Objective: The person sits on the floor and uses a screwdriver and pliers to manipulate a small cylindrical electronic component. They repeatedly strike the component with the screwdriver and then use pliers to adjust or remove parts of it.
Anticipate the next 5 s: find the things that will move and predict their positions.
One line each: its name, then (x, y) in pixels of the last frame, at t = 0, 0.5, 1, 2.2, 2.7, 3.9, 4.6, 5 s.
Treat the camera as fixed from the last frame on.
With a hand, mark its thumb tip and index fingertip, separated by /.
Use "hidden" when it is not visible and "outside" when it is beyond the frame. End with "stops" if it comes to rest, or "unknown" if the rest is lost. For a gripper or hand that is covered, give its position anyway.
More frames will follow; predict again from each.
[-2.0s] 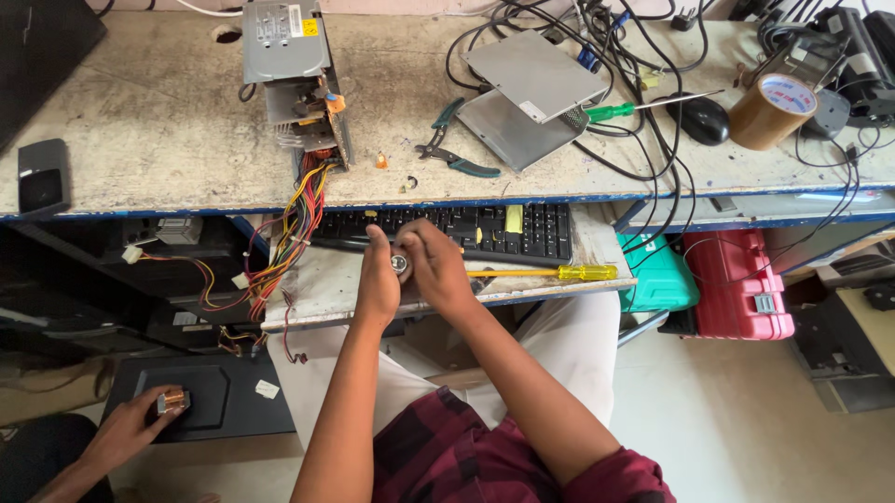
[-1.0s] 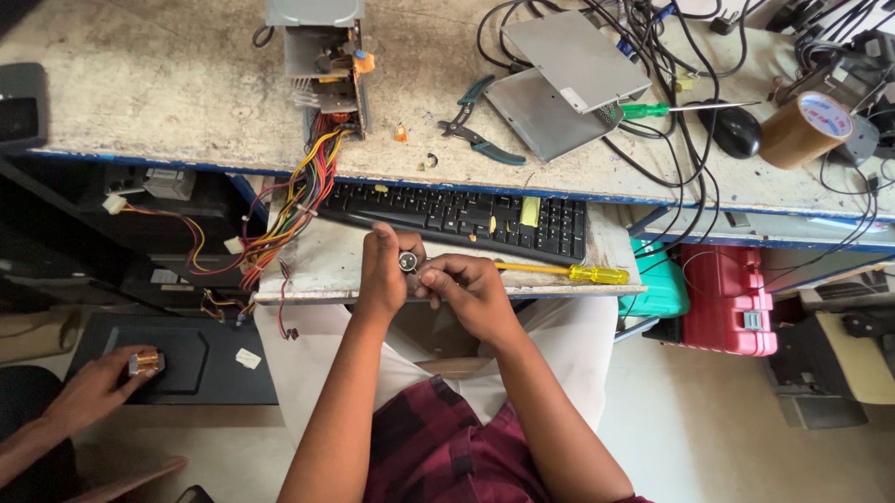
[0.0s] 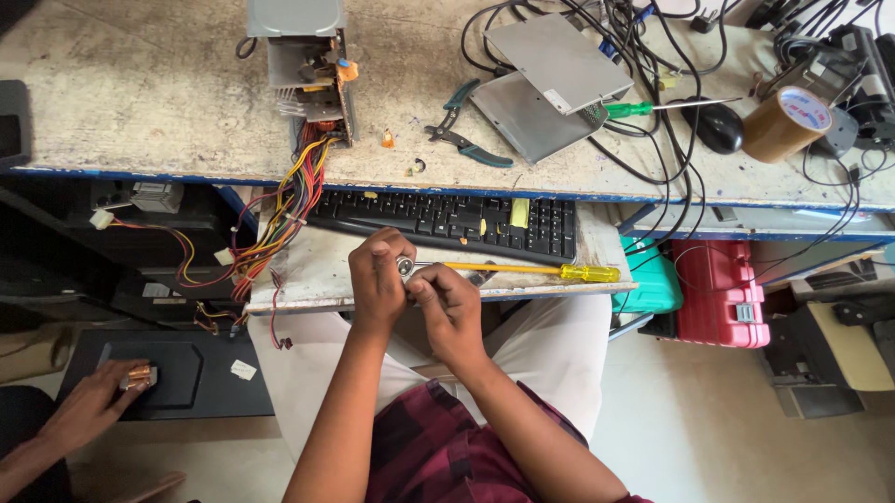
small silver metal cylinder: (404, 267) (424, 266) (435, 265) (448, 262) (452, 256) (449, 265) (450, 263) (458, 260)
left hand: (382, 243)/(405, 260) (407, 238)/(418, 260) (421, 238)/(431, 258) (435, 240)/(440, 271) (434, 231)/(440, 271) (431, 237)/(436, 279) (433, 240)/(445, 257) (443, 238)/(451, 250)
right hand: (415, 282)/(414, 289) (430, 277)/(433, 286) (448, 280)/(448, 280) (453, 270)/(459, 260) (464, 263)/(462, 257) (459, 277)/(460, 288) (458, 274)/(467, 282) (463, 269)/(472, 271)

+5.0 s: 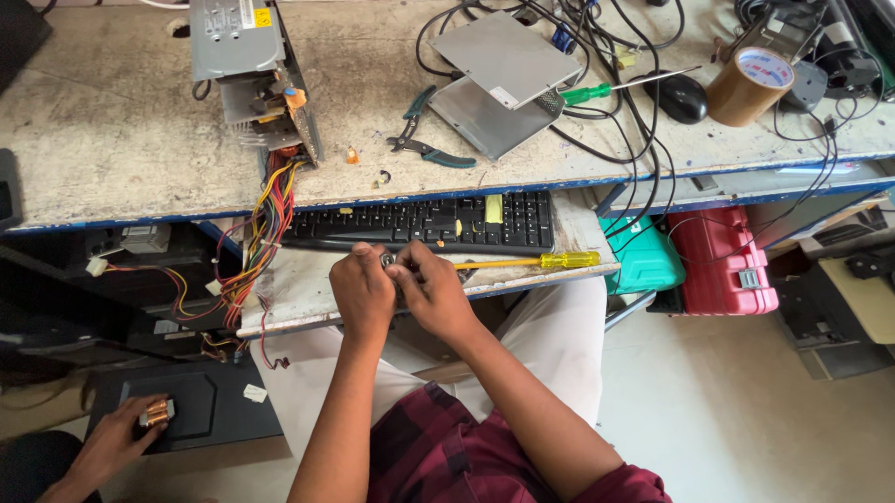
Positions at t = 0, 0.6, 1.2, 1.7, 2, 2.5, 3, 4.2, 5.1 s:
small silver metal cylinder: (387, 260) (388, 258) (392, 261) (385, 263) (379, 253) (374, 267) (373, 273) (379, 288) (375, 297)
left hand: (363, 241)/(387, 251) (363, 241)/(389, 269) (366, 235)/(391, 274) (352, 236)/(386, 280) (351, 229)/(383, 266) (363, 230)/(381, 265) (366, 235)/(378, 269) (368, 248)/(382, 285) (374, 251)/(390, 291)
right hand: (393, 268)/(403, 269) (398, 266)/(398, 252) (406, 252)/(405, 260) (411, 245)/(408, 249) (398, 257)/(401, 246) (387, 272)/(391, 259) (385, 280)/(380, 270) (392, 304)/(381, 299) (396, 314)/(382, 306)

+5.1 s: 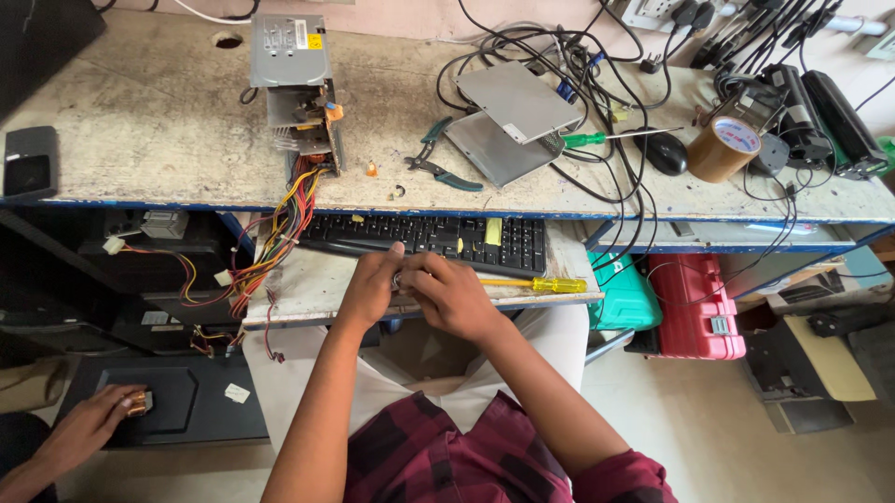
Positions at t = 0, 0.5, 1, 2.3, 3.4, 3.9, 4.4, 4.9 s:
left hand: (398, 242)/(404, 281) (392, 239)/(395, 280) (402, 246)/(400, 285) (379, 242)/(388, 288) (383, 239)/(389, 276) (387, 236)/(406, 269) (386, 240)/(396, 275) (388, 240)/(390, 282)
right hand: (414, 295)/(406, 284) (412, 301)/(403, 292) (422, 307)/(406, 290) (425, 250)/(427, 247) (398, 288)/(393, 278) (396, 290)/(393, 279) (406, 280)/(406, 267) (413, 289)/(400, 283)

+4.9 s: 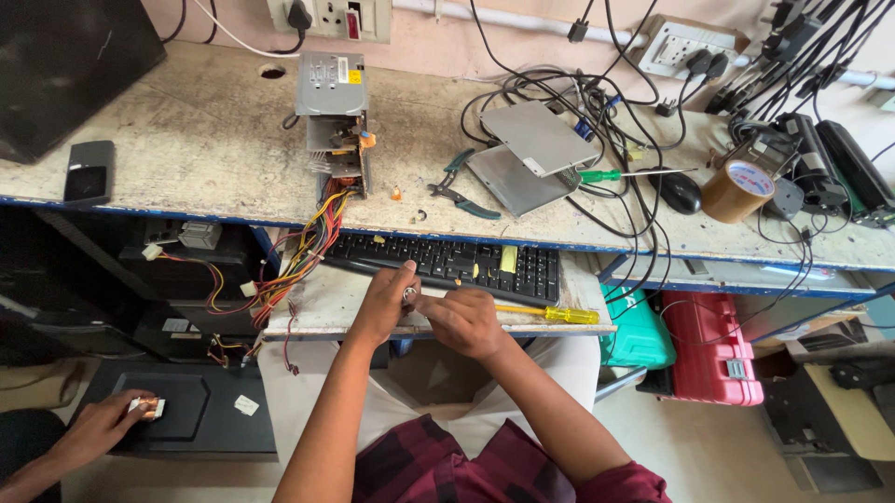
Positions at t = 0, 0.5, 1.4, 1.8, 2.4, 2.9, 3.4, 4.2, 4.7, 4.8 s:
small silver metal cylinder: (410, 293) (415, 302) (409, 285) (447, 300) (456, 317) (443, 300) (397, 234) (394, 254) (392, 257) (385, 261)
long yellow screwdriver: (517, 309) (517, 309) (517, 309) (517, 309) (517, 309) (517, 309) (517, 309) (516, 301) (543, 275) (542, 270)
left hand: (410, 261)/(409, 300) (422, 271)/(414, 309) (389, 256)/(414, 289) (426, 257)/(445, 287) (436, 267)/(454, 299) (418, 254)/(441, 292) (401, 233)/(410, 234) (400, 265)/(404, 249) (402, 268)/(404, 253) (388, 269)/(396, 256)
right hand: (431, 308)/(421, 301) (439, 319)/(419, 308) (434, 278)/(432, 264) (425, 290)/(429, 272) (420, 279)/(426, 268) (424, 286)/(425, 271) (423, 269)/(429, 257) (433, 294)/(430, 283) (434, 267)/(423, 255) (421, 272)/(410, 261)

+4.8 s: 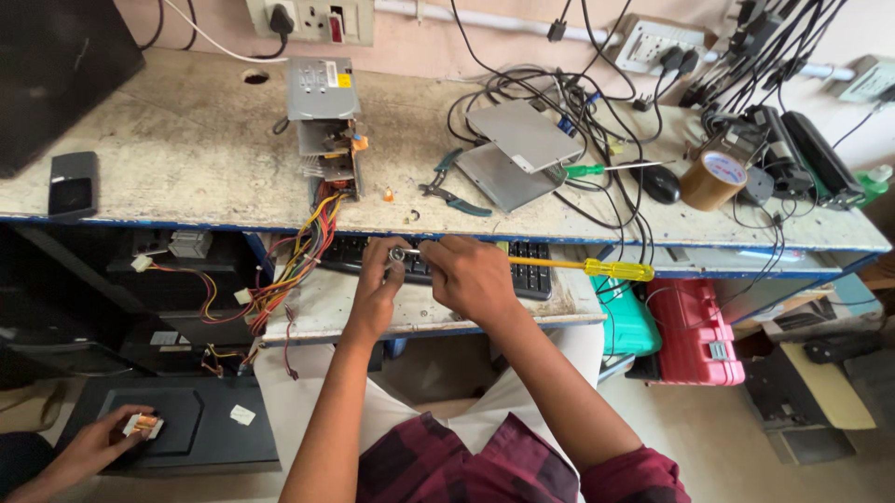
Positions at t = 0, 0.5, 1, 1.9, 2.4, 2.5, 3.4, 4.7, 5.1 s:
small silver metal cylinder: (397, 254) (391, 259) (394, 261) (385, 264) (372, 262) (374, 263) (433, 296) stops
long yellow screwdriver: (538, 261) (529, 297) (526, 306) (523, 305) (514, 252) (510, 235) (507, 309) (468, 236) (468, 236)
left hand: (404, 261)/(409, 248) (383, 257)/(398, 254) (386, 259)/(397, 254) (384, 262)/(391, 259) (366, 259)/(377, 257) (367, 259)/(379, 256) (409, 255)/(384, 223) (424, 273)/(378, 237) (394, 284)/(355, 245)
right hand: (436, 261)/(426, 251) (424, 275)/(412, 260) (421, 278)/(413, 266) (408, 278)/(411, 273) (400, 272)/(397, 264) (394, 259)/(396, 252) (429, 259)/(437, 247) (391, 325)/(395, 252) (457, 267)/(467, 230)

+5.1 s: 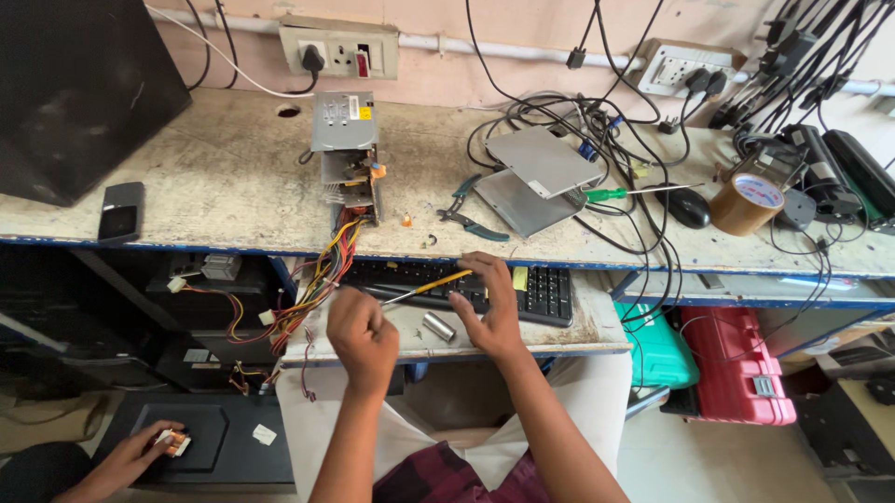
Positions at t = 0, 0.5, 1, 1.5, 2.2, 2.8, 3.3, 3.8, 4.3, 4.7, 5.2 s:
small silver metal cylinder: (439, 327) (439, 327) (439, 327) (417, 308) (367, 313) (369, 317) (383, 322) (385, 319) (383, 315) (400, 310) (399, 310)
left hand: (389, 315)/(349, 276) (330, 308)/(394, 245) (414, 308)/(399, 285) (415, 320)/(398, 281) (402, 314)/(373, 324) (343, 308)/(366, 323) (371, 295)/(382, 319) (374, 292)/(392, 315) (378, 279)/(391, 264) (388, 276)/(403, 268) (387, 281)/(400, 274)
right hand: (452, 299)/(463, 261) (486, 285)/(466, 269) (452, 291)/(458, 294) (421, 320)/(419, 299) (417, 336)/(411, 329) (382, 327)/(386, 333) (393, 327)/(394, 331) (401, 322)/(402, 328) (401, 319)/(399, 328) (415, 311)/(414, 321) (409, 320)/(402, 315)

